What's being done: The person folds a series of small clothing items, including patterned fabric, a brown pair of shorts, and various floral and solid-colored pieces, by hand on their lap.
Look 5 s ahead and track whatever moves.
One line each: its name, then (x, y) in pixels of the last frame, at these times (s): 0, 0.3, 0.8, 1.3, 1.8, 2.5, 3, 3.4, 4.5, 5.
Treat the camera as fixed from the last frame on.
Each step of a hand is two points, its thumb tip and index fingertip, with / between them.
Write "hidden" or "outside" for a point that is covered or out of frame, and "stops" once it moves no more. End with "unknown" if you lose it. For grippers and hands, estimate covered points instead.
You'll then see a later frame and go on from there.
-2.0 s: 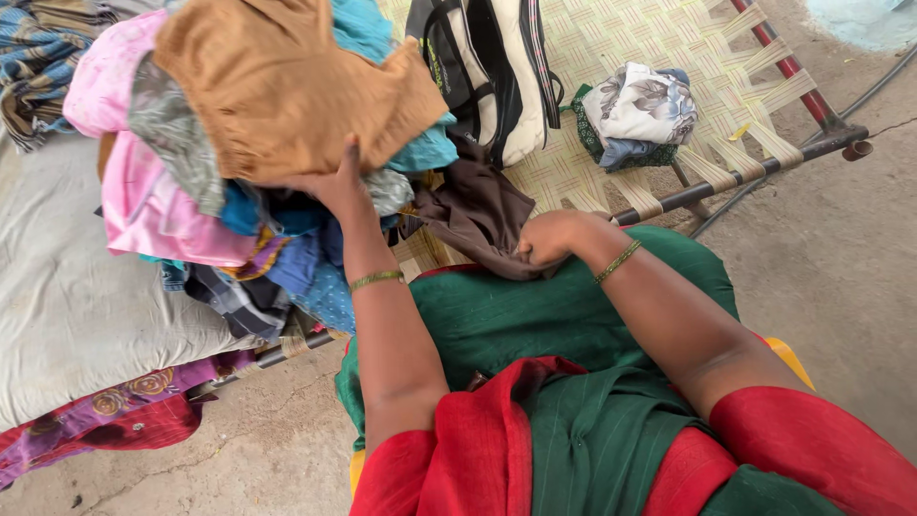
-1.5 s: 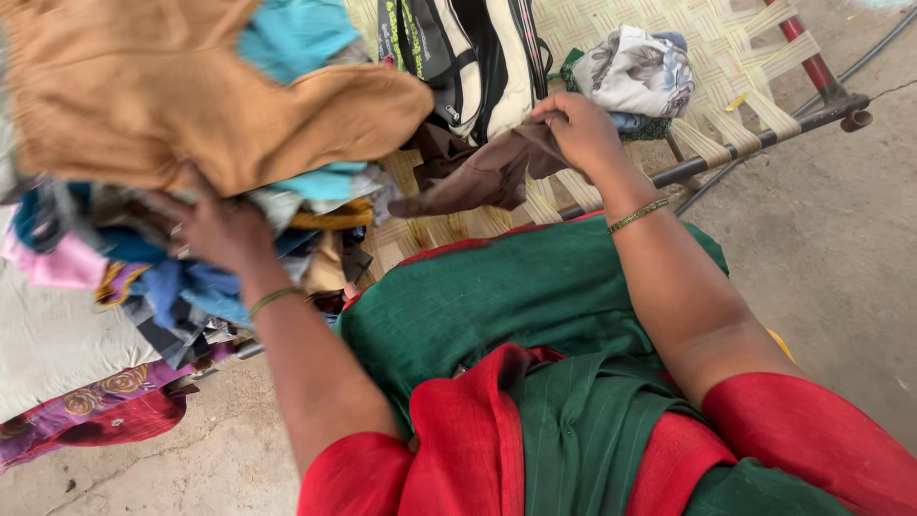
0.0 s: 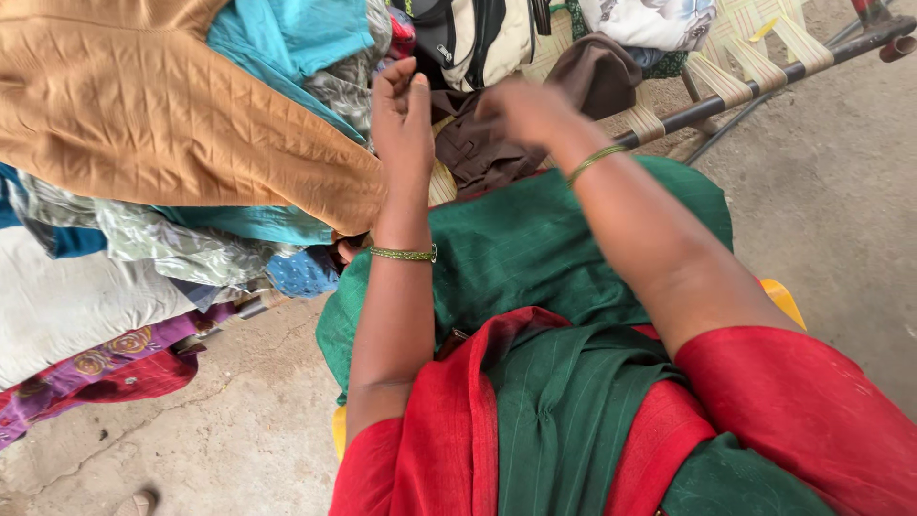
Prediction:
dark brown trousers: (523, 126) (526, 108) (506, 110) (477, 127) (513, 119) (462, 111) (383, 84) (361, 70) (465, 41) (655, 104)
left hand: (421, 70)/(412, 55) (415, 91)/(399, 73) (403, 109)/(427, 84) (422, 112)/(406, 98) (437, 100)/(416, 83) (507, 141)/(483, 144) (366, 96)/(360, 73) (325, 108)/(339, 49) (268, 181)/(282, 67) (372, 114)/(450, 52)
right hand: (505, 134)/(487, 114) (500, 150)/(480, 149) (587, 28)/(570, 15) (523, 156)/(515, 86) (555, 36)/(563, 29) (511, 144)/(482, 68) (490, 148)/(471, 81) (486, 92)/(498, 76) outside outside

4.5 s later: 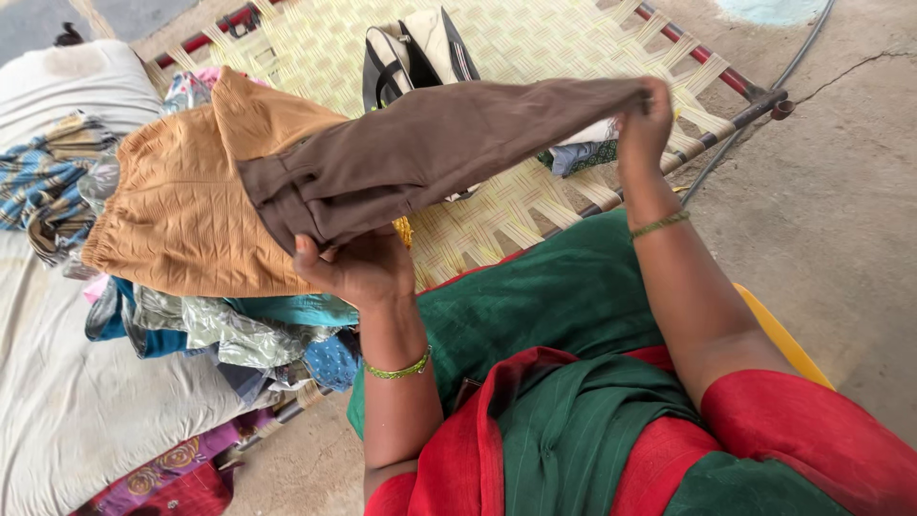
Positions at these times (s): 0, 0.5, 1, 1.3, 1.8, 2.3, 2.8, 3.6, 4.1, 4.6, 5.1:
dark brown trousers: (430, 143) (583, 160) (674, 203) (574, 232) (562, 242) (576, 235) (576, 215) (521, 179) (528, 187) (513, 200) (528, 205)
left hand: (296, 239)/(305, 171) (370, 201)/(421, 153) (451, 215)/(468, 175) (453, 217)/(470, 170) (448, 219)/(470, 175) (456, 182)/(464, 159) (472, 180)/(465, 156) (442, 189)/(411, 166) (491, 206)/(490, 189) (449, 191)/(434, 188) (481, 215)/(456, 209)
right hand: (628, 79)/(627, 78) (804, 92)/(803, 41) (888, 186)/outside (626, 250)/(631, 199) (604, 229)/(617, 191) (649, 215)/(696, 167) (636, 198)/(623, 146) (543, 175)/(535, 135) (561, 169)/(553, 127) (540, 199)/(520, 180) (558, 182)/(530, 165)

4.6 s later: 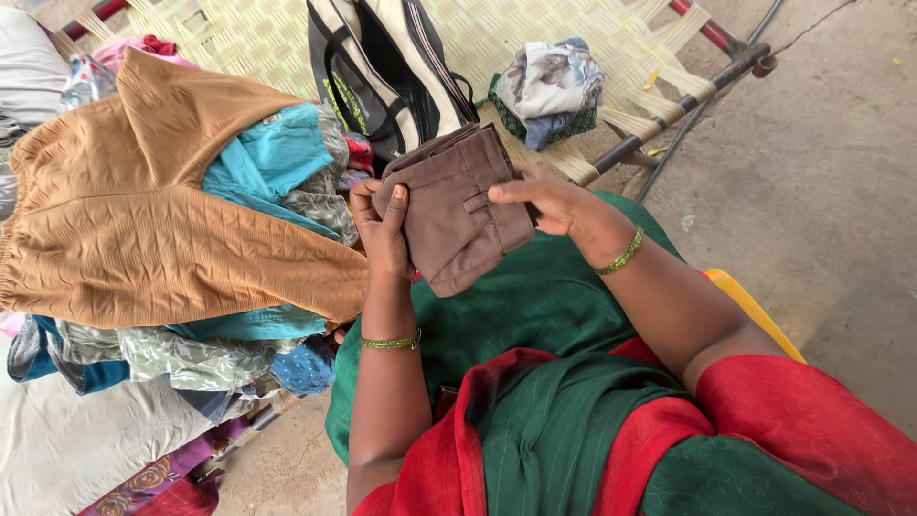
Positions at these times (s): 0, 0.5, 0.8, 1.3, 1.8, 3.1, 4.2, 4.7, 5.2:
dark brown trousers: (458, 205) (476, 209) (477, 211) (495, 122) (576, 71) (674, 38) (645, 65) stops
tan quilted trousers: (158, 208) (158, 208) (158, 208) (158, 208) (158, 208) (158, 208) (158, 208) (142, 234) (166, 239)
left hand: (399, 189)/(383, 187) (435, 214)/(407, 210) (430, 212)/(403, 209) (364, 195)/(343, 193) (377, 205)/(361, 198) (370, 204)/(356, 199) (236, 260)/(177, 295) (170, 311)/(128, 346) (165, 308)/(171, 323)
right hand: (495, 190)/(474, 170) (512, 171)/(483, 153) (511, 182)/(484, 160) (509, 129)/(517, 81) (584, 131)/(553, 101) (693, 34)/(703, 15) (457, 213)/(434, 190) (456, 270)/(431, 252) (443, 261)/(419, 240)

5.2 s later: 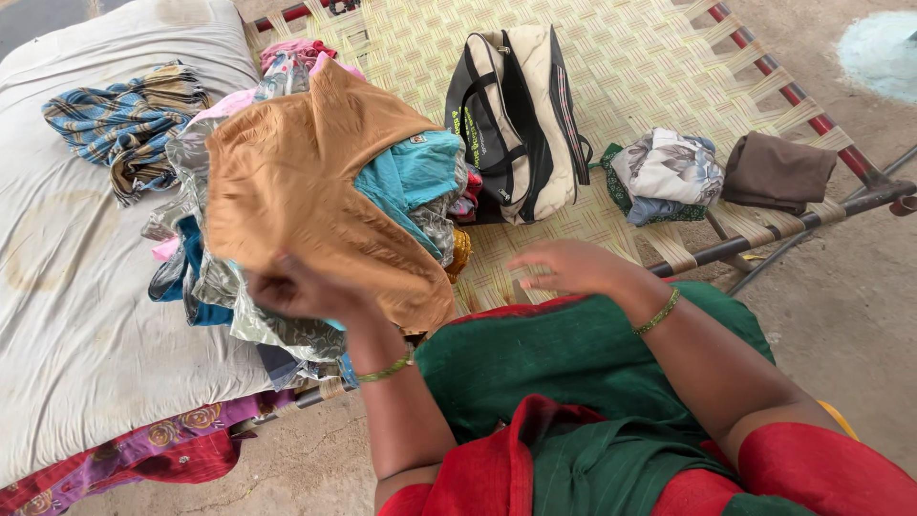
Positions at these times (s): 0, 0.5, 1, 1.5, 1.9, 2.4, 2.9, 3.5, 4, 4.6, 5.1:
tan quilted trousers: (308, 193) (564, 209) (561, 218) (550, 220) (533, 231) (557, 235) (512, 190) (485, 203) (458, 169) (422, 192) (432, 203)
left hand: (286, 250)/(285, 264) (566, 238)/(553, 229) (497, 221)/(508, 199) (496, 217)/(459, 182) (475, 202)/(465, 190) (462, 216)/(476, 213) (529, 215)/(520, 219) (474, 200)/(484, 193) (416, 219)/(422, 170) (387, 240)/(400, 184) (350, 235)/(349, 188)
right hand: (524, 286)/(506, 260) (594, 178)/(551, 172) (633, 146)/(575, 152) (587, 169)/(596, 133) (598, 202)/(594, 185) (641, 181)/(637, 163) (542, 220)/(540, 163) (507, 248)/(521, 175) (578, 166)/(589, 163) (492, 277)/(508, 264) (570, 192)/(565, 183)

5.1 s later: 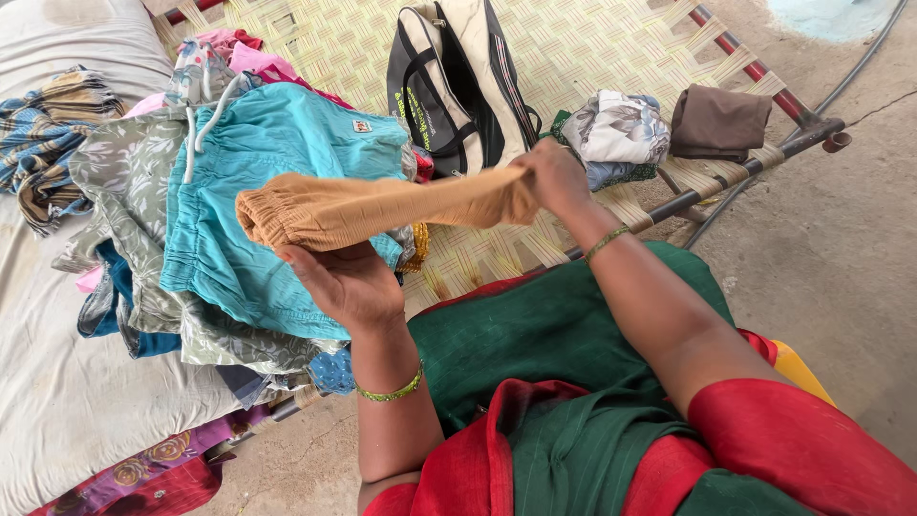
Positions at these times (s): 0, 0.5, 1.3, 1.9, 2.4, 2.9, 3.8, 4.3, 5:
tan quilted trousers: (380, 205) (439, 149) (444, 204) (460, 256) (469, 256) (477, 267) (448, 228) (444, 232) (474, 181)
left hand: (288, 259)/(280, 207) (260, 275)/(269, 201) (378, 241)/(386, 199) (477, 231)/(453, 178) (477, 256)/(453, 218) (429, 213)/(410, 180) (439, 212)/(457, 182) (429, 220)/(449, 190) (366, 202)/(379, 169)
right hand: (521, 174)/(514, 166) (650, 87)/(622, 66) (522, 175)/(496, 148) (488, 212)/(455, 220) (490, 265)/(467, 235) (487, 257)/(470, 233) (474, 225)/(457, 199) (465, 313)/(430, 210) (577, 110)/(547, 87)

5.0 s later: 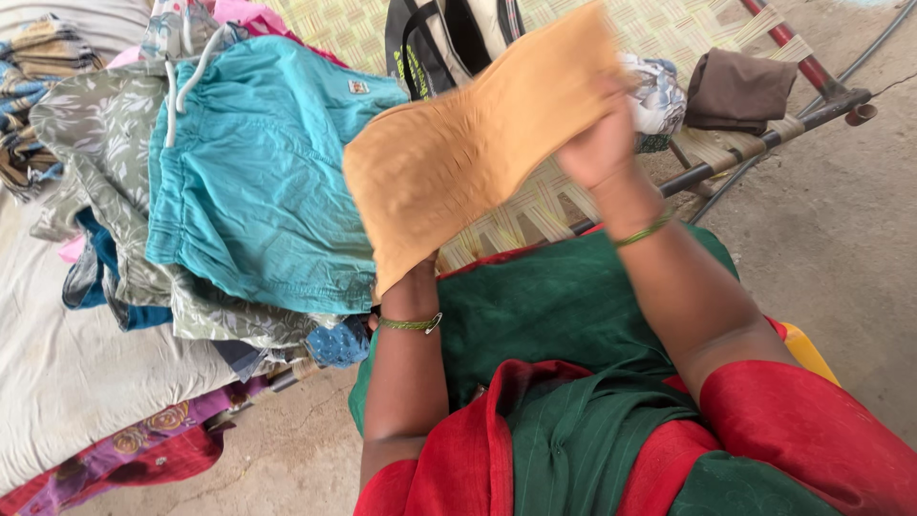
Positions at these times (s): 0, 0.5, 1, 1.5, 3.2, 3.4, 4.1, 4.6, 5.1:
tan quilted trousers: (480, 151) (495, 167) (460, 194) (478, 160) hidden (744, 80) (736, 65) stops
turquoise drawstring shorts: (261, 175) (261, 175) (261, 175) (261, 175) (261, 175) (261, 175) (279, 172) (472, 134) (489, 191)
left hand: (365, 169)/(378, 134) (381, 183)/(396, 144) (404, 186)/(415, 149) (379, 177)/(392, 142) (463, 202)/(449, 169) (432, 198)/(412, 168) (214, 229)/(147, 263) (500, 222)/(475, 163) (475, 197)/(444, 148)
right hand: (595, 76)/(564, 48) (630, 60)/(591, 31) (548, 92)/(540, 76) (561, 100)/(547, 91) unknown

